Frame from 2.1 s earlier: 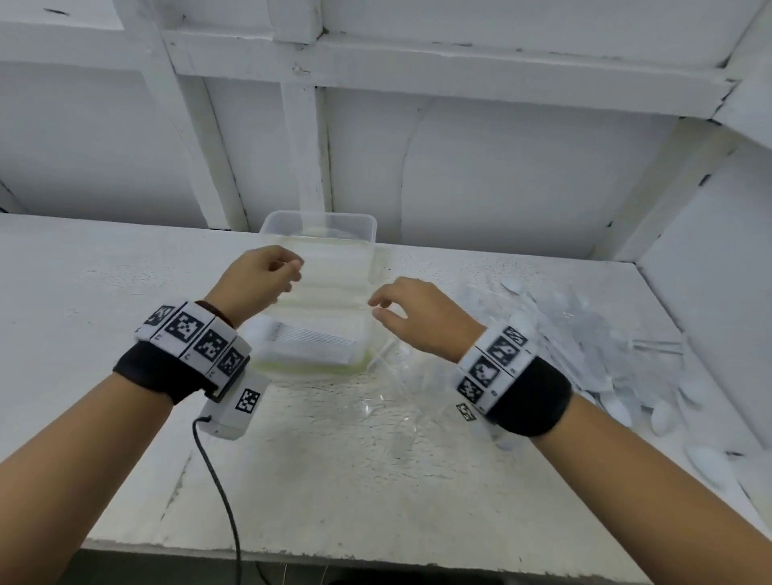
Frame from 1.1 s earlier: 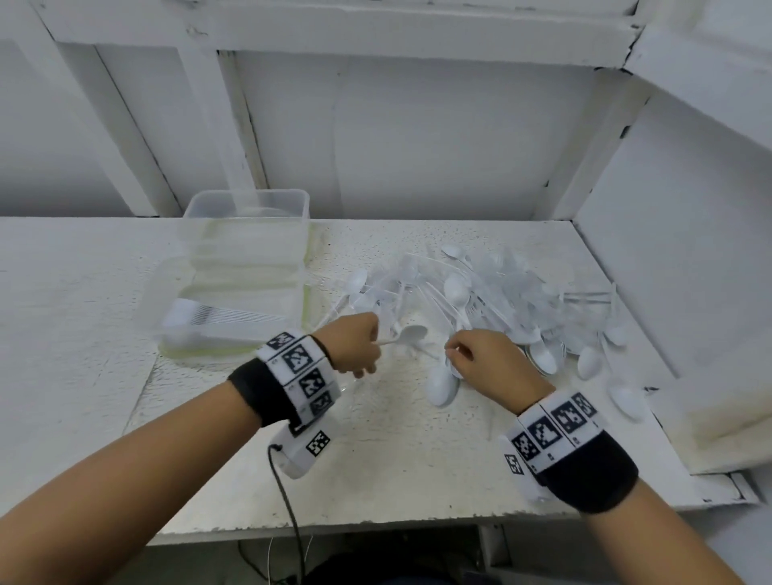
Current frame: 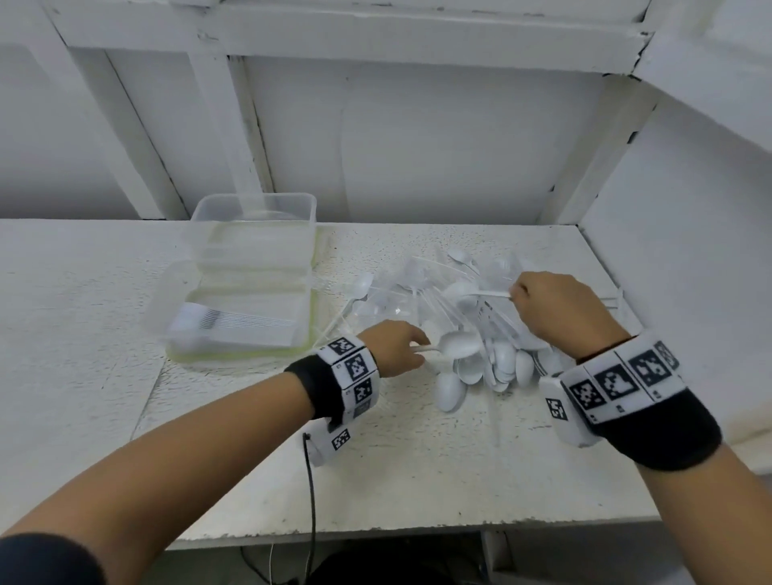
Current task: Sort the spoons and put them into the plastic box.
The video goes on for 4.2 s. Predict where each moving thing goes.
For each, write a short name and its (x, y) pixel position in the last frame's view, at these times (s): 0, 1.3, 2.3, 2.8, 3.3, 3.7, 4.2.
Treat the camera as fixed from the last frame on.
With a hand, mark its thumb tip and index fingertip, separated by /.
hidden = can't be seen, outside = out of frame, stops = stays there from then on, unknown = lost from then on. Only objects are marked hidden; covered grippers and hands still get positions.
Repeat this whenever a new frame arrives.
bunch of white plastic spoons: (449, 346) (342, 341) (347, 309) (365, 338) (316, 296) (261, 276) (270, 278)
few white plastic spoons: (476, 293) hidden (423, 320) (436, 304) (430, 285) (344, 272) (338, 295)
left hand: (424, 354)/(428, 346) (303, 355)/(314, 362) (325, 328)/(321, 339) (351, 366)/(330, 365) (298, 323)/(300, 342) (274, 292)/(261, 312) (276, 294)/(279, 314)
right hand: (521, 284)/(523, 304) (414, 317)/(410, 326) (444, 323)/(432, 332) (458, 333)/(459, 329) (430, 319)/(428, 316) (346, 292)/(352, 303) (347, 323)/(354, 325)

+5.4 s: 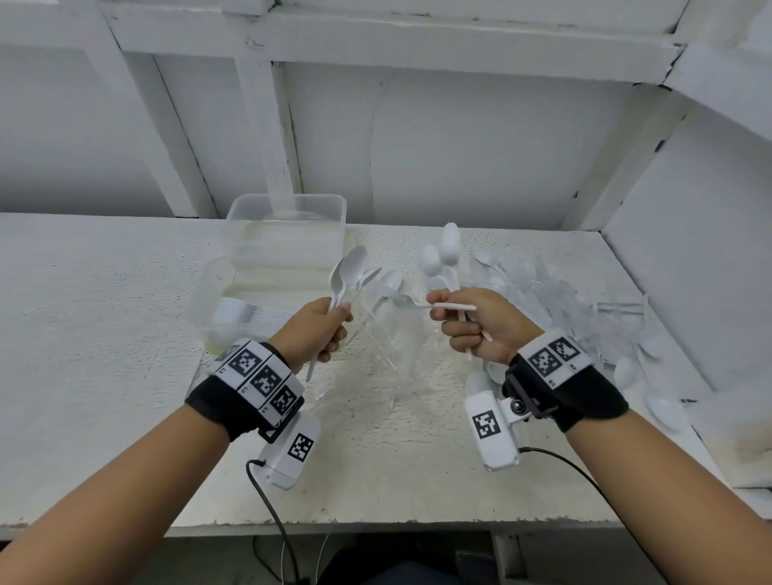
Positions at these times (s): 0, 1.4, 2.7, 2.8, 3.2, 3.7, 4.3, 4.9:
bunch of white plastic spoons: (344, 283) (365, 297) (363, 299) (366, 297) (366, 303) (356, 299) (361, 307) (367, 308)
few white plastic spoons: (446, 271) (412, 274) (406, 277) (405, 274) (387, 289) (395, 281) (385, 294) (389, 288)
left hand: (348, 301)/(352, 319) (376, 309)/(387, 317) (379, 299)/(381, 329) (376, 298)/(388, 324) (378, 308)/(400, 319) (355, 292)/(377, 317) (366, 311)/(392, 319) (377, 306)/(390, 311)
right hand: (441, 304)/(431, 300) (413, 292)/(399, 305) (405, 301)/(395, 300) (400, 305)/(391, 301) (383, 304)/(379, 308) (396, 302)/(391, 302) (372, 315)/(364, 325) (392, 307)/(389, 300)

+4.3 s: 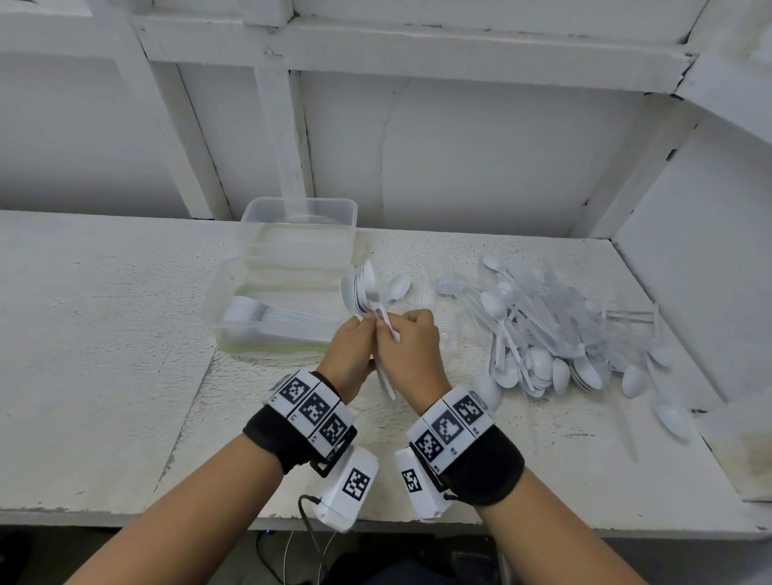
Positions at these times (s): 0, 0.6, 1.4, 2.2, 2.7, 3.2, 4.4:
bunch of white plastic spoons: (369, 308) (376, 309) (397, 323) (316, 284) (289, 258) (262, 281) (273, 309)
left hand: (374, 312)/(399, 320) (385, 308)/(398, 312) (411, 325)/(416, 325) (326, 269)/(350, 271) (294, 249)/(319, 280) (219, 263)/(214, 266) (218, 274)/(221, 268)
right hand: (380, 316)/(372, 326) (400, 309)/(397, 302) (385, 250)/(388, 245) (349, 294)/(347, 270) (317, 270)/(315, 256) (286, 284)/(284, 276) (303, 294)/(290, 293)

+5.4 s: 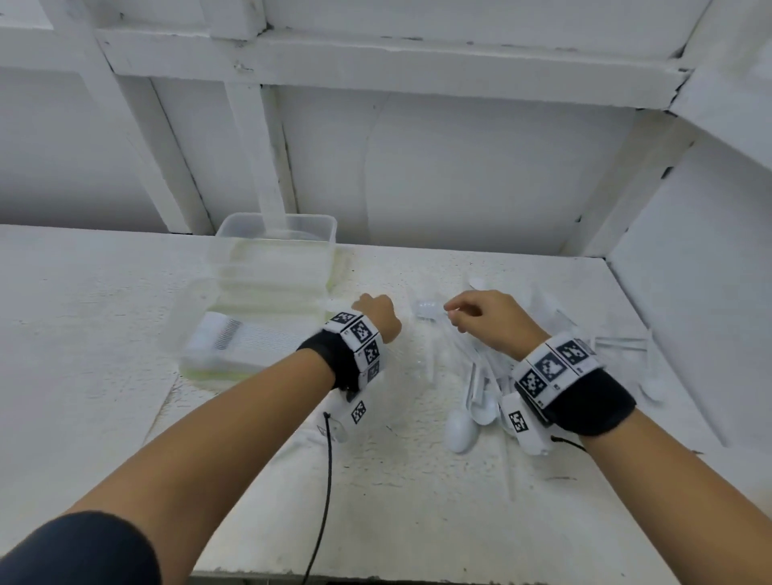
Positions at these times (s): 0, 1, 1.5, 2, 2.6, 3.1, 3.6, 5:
bunch of white plastic spoons: hidden (385, 317) (385, 296) (385, 275) (359, 252) (372, 257) (447, 318) (445, 342)
few white plastic spoons: hidden hidden hidden hidden hidden (424, 258) (520, 271) (479, 346)
left hand: (385, 318)/(379, 311) (380, 301)/(376, 298) (383, 306)/(377, 311) (384, 260)/(371, 266) (366, 249)/(363, 256) (376, 254)/(376, 260) (450, 332)/(447, 335) (436, 369)/(438, 380)
right hand: (451, 312)/(443, 308) (432, 306)/(438, 315) (434, 302)/(443, 314) (420, 306)/(433, 300) (421, 305)/(417, 301) (425, 231)/(425, 236) (511, 266)/(512, 269) (483, 350)/(477, 356)

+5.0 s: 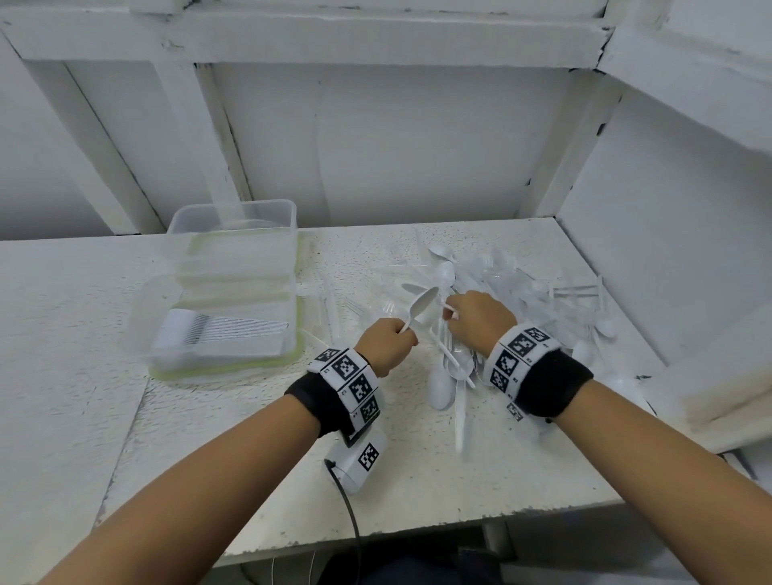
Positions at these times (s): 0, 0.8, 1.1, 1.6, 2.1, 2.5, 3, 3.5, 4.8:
bunch of white plastic spoons: (419, 308) (443, 330) (456, 353) (412, 339) (315, 245) (308, 271) (353, 276) (346, 279) (448, 357)
few white plastic spoons: (450, 309) (477, 253) (483, 311) (456, 343) (417, 337) (412, 360) (406, 356) (405, 374) (486, 284)
left hand: (413, 334)/(415, 344) (429, 353)/(424, 365) (459, 392)/(430, 371) (395, 355)/(381, 363) (321, 259)/(325, 262) (317, 254)/(324, 267) (360, 289)/(366, 294) (356, 294)/(357, 295) (435, 363)/(422, 355)
right hand: (455, 312)/(450, 319) (474, 263)/(469, 275) (488, 322)/(486, 331) (450, 371)/(457, 355) (435, 360)/(427, 361) (442, 392)/(427, 374) (427, 386)/(423, 372) (421, 385)/(421, 381) (486, 282)/(476, 297)

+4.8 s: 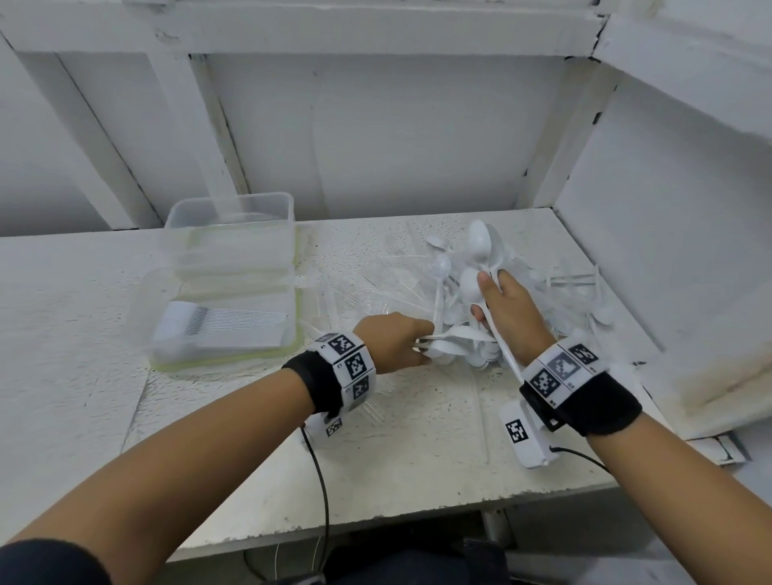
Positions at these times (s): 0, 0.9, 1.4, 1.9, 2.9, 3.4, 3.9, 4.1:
bunch of white plastic spoons: (446, 345) (335, 249) (297, 262) (314, 290) (331, 310) (328, 316) stops
few white plastic spoons: (484, 271) (384, 278) (346, 279) (348, 274) (337, 272) (343, 265) (341, 241) (337, 240)
left hand: (434, 351)/(421, 343) (342, 286)/(335, 295) (311, 267)/(311, 267) (318, 283)/(345, 305) (341, 311)/(358, 317) (339, 313)/(349, 318) (338, 319)/(357, 328) (333, 315)/(353, 339)
right hand: (483, 270)/(473, 285) (382, 287)/(379, 296) (334, 301)/(335, 310) (330, 290)/(333, 294) (340, 296)/(335, 299) (341, 292)/(335, 292) (333, 276)/(339, 290) (331, 275)/(339, 289)

